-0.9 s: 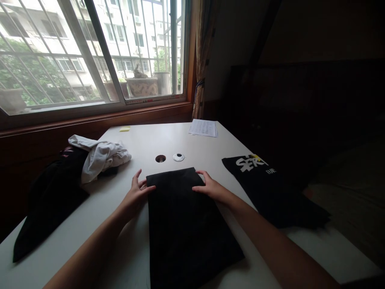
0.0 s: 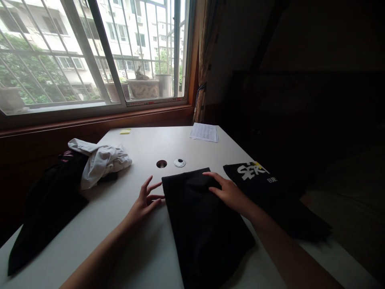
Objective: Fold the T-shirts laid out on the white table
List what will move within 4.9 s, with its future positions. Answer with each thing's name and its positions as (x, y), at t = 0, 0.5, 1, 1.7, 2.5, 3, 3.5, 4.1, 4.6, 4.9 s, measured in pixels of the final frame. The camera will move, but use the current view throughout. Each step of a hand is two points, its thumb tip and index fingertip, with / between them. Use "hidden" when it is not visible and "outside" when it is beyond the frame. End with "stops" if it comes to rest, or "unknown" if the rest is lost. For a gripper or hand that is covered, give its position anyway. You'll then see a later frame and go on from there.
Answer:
plain black folded T-shirt: (203, 221) (257, 202) (266, 201) (266, 202) (270, 205) (272, 197) (273, 199) (276, 202) (282, 200) (282, 200)
left hand: (159, 198)/(152, 176) (159, 198)/(157, 179) (160, 199)/(160, 182) (161, 202)/(163, 189) (162, 202)/(166, 199) (162, 203)/(167, 201) stops
right hand: (212, 189)/(203, 174) (260, 169)/(252, 155) (273, 175)/(274, 164) (290, 197)/(285, 185) (273, 179)/(273, 175) (275, 169)/(277, 162) (282, 180)/(287, 172) (303, 197)/(304, 188) (229, 175)/(231, 163) (226, 179)/(228, 167)

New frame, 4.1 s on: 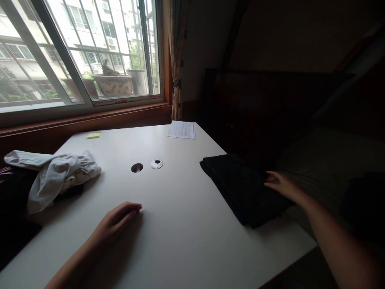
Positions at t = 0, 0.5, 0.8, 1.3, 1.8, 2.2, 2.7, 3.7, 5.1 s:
right hand: (265, 181)/(265, 173) (204, 171)/(207, 158) (203, 174)/(204, 162) (205, 184)/(200, 173) (224, 185)/(223, 182) (228, 186)/(228, 188) (229, 187)/(227, 188) (206, 161)/(203, 160) (218, 156)/(218, 152)

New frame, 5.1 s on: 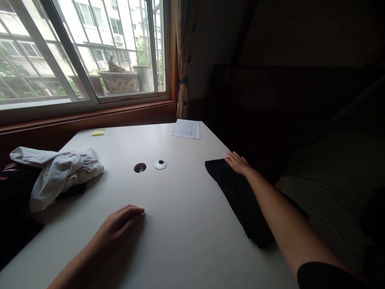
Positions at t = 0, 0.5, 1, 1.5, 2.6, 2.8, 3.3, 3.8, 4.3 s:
right hand: (225, 158)/(225, 154) (226, 159)/(227, 153) (216, 179)/(214, 167) (241, 168)/(243, 162) (233, 162)/(235, 157) (235, 165)/(238, 158) (227, 193)/(220, 178) (268, 201)/(268, 189) (251, 236)/(247, 211)

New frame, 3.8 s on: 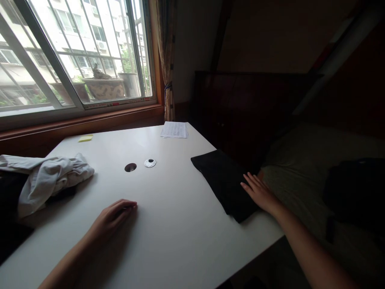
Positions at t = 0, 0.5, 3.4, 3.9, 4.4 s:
white T-shirt: (49, 177) (49, 177) (175, 191) (176, 193) (130, 233)
left hand: (130, 210)/(136, 207) (130, 209)/(136, 207) (114, 198)/(116, 194) (61, 200)/(58, 198) unknown
right hand: (243, 184)/(244, 175) (229, 212)/(226, 193) unknown

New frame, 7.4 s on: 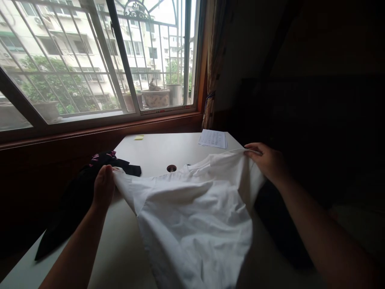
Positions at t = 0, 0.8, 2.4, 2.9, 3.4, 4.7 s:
white T-shirt: (194, 213) (189, 216) (186, 239) (184, 242) (185, 236) (192, 232)
left hand: (111, 164)/(118, 170) (173, 286)/(192, 273) unknown
right hand: (246, 150)/(246, 146) (230, 241)/(223, 235) outside/(264, 262) (236, 249)/(231, 233) (246, 205)/(243, 201) (257, 178)/(255, 173)

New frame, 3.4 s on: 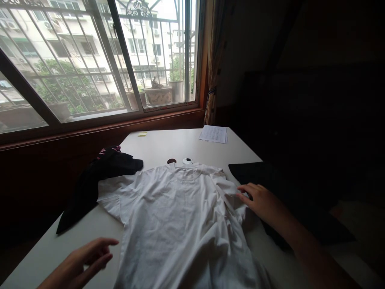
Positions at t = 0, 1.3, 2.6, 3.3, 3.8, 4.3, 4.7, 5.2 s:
white T-shirt: (180, 221) (188, 218) (180, 206) (181, 206) (182, 203) (183, 204) (185, 205) (186, 203)
left hand: (111, 258)/(118, 247) (150, 175)/(151, 167) (153, 164)/(153, 163) (170, 171)/(168, 161) (170, 167)/(168, 158) (170, 166)/(167, 158) unknown
right hand: (238, 194)/(236, 191) (252, 171)/(251, 167) (200, 161)/(201, 162) (198, 161)/(200, 162) (196, 158)/(200, 158) (214, 164)/(220, 164) (238, 170)/(235, 168) (252, 162)/(253, 163)

